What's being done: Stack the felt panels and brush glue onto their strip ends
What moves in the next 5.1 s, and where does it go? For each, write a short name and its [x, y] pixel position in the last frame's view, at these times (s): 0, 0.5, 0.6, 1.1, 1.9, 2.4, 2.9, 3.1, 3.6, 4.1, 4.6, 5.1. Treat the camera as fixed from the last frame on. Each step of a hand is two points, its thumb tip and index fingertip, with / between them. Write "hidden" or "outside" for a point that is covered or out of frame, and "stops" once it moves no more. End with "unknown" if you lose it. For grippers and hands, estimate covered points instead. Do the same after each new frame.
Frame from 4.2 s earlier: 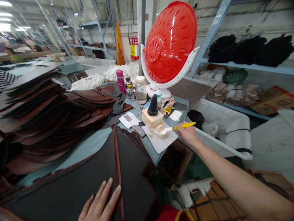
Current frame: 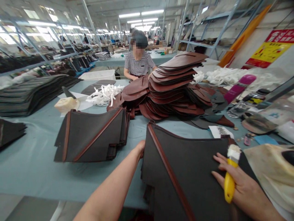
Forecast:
yellow-handled glue brush: [231, 173] [237, 180] [236, 179] [178, 117] [165, 116] [161, 116] [167, 119] [161, 114] [156, 120] [158, 114] [163, 120] [156, 117]
stack of dark felt panels with brown strips: [193, 181] [192, 193] [187, 195] [183, 184] [178, 173] [175, 174] [175, 174] [173, 172] [174, 173] [174, 172] stops
right hand: [215, 176]/[216, 168] [221, 181]/[220, 172] [220, 181]/[219, 171] [175, 112]/[172, 118] [154, 120]/[155, 121] [155, 114]/[159, 117] [159, 119]/[163, 122] [154, 116]/[156, 118] [150, 122]/[151, 122] [152, 112]/[156, 115] [156, 118]/[161, 120] [149, 119]/[152, 120]

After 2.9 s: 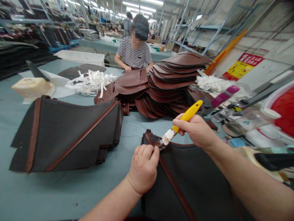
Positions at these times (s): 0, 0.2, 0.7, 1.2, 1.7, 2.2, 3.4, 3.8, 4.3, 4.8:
yellow-handled glue brush: [182, 122] [176, 115] [166, 121] [168, 114] [175, 122] [163, 117] [170, 119] [153, 123] [156, 119] [160, 120]
stack of dark felt panels with brown strips: [189, 186] [188, 183] [184, 181] [186, 182] [188, 180] [184, 179] [186, 179] [180, 178] stops
left hand: [156, 154]/[160, 149] [154, 148]/[157, 150] [151, 146]/[146, 140] [151, 148]/[154, 142] [151, 151]/[157, 146] [149, 152]/[154, 145] [154, 158]/[160, 151] [149, 157]/[151, 148] [149, 157]/[151, 147] [152, 160]/[157, 152]
right hand: [172, 120]/[175, 124] [166, 116]/[167, 119] [158, 122]/[158, 123] [163, 111]/[164, 115] [169, 119]/[172, 122] [156, 119]/[157, 119] [161, 119]/[166, 121] [148, 123]/[150, 123] [150, 121]/[151, 122] [153, 117]/[157, 120]

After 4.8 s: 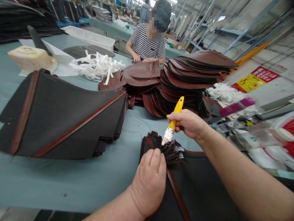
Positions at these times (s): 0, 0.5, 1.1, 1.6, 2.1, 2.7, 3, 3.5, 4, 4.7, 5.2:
yellow-handled glue brush: [174, 120] [172, 112] [166, 118] [173, 113] [176, 112] [161, 124] [164, 122] [171, 126] [187, 131] [161, 124] [164, 123]
stack of dark felt panels with brown strips: [194, 192] [190, 190] [187, 190] [189, 192] [192, 192] [189, 191] [190, 191] [192, 194] [194, 197] [190, 193] [188, 191]
left hand: [158, 165]/[164, 156] [152, 162]/[157, 150] [152, 160]/[155, 147] [152, 161]/[156, 148] [152, 163]/[158, 147] [151, 166]/[159, 151] [152, 165]/[157, 149] [152, 166]/[163, 152] [154, 166]/[166, 156] [154, 166]/[156, 148] [152, 168]/[159, 151]
right hand: [166, 116]/[169, 120] [165, 112]/[166, 115] [161, 119]/[162, 120] [164, 113]/[165, 115] [166, 111]/[168, 115] [157, 124]/[158, 124] [158, 124]/[158, 124] [172, 130]/[170, 128] [188, 136]/[184, 137] [158, 126]/[158, 125] [164, 125]/[163, 124]

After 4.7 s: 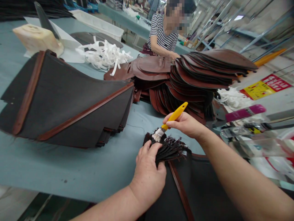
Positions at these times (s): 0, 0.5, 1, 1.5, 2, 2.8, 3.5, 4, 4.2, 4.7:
yellow-handled glue brush: [170, 121] [174, 120] [183, 123] [176, 112] [177, 113] [183, 114] [179, 112] [176, 121] [186, 117] [177, 114]
stack of dark felt panels with brown strips: [196, 194] [195, 192] [194, 189] [194, 186] [194, 186] [194, 182] [192, 179] [192, 177] stops
left hand: [158, 163]/[162, 145] [157, 164]/[165, 148] [157, 164]/[164, 147] [159, 163]/[162, 144] [159, 162]/[164, 143] [160, 164]/[165, 141] [160, 164]/[166, 142] [159, 166]/[168, 143] stops
right hand: [167, 122]/[166, 121] [175, 122]/[173, 121] [184, 125]/[180, 125] [172, 114]/[170, 113] [176, 115]/[173, 113] [183, 115]/[179, 114] [175, 114]/[173, 113] [180, 121]/[177, 122] [187, 117]/[185, 118] [178, 115]/[176, 114]

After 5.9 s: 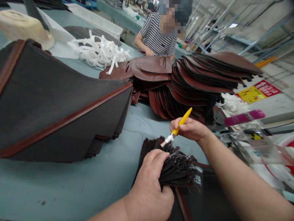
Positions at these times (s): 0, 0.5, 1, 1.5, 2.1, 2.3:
yellow-handled glue brush: [177, 128] [188, 128] [178, 120] [184, 117] [183, 123] [186, 125]
stack of dark felt panels with brown strips: [202, 200] [202, 200] [201, 200] [202, 200] [213, 213] [211, 210]
left hand: [161, 187]/[171, 155] [162, 185]/[172, 158] [162, 184]/[172, 159] [164, 183]/[169, 154] [165, 194]/[179, 163] [164, 196]/[181, 165]
right hand: [181, 128]/[177, 128] [192, 127]/[188, 128] [173, 123]/[172, 122] [179, 117]/[177, 116] [177, 115]/[180, 124] [178, 116]/[183, 126]

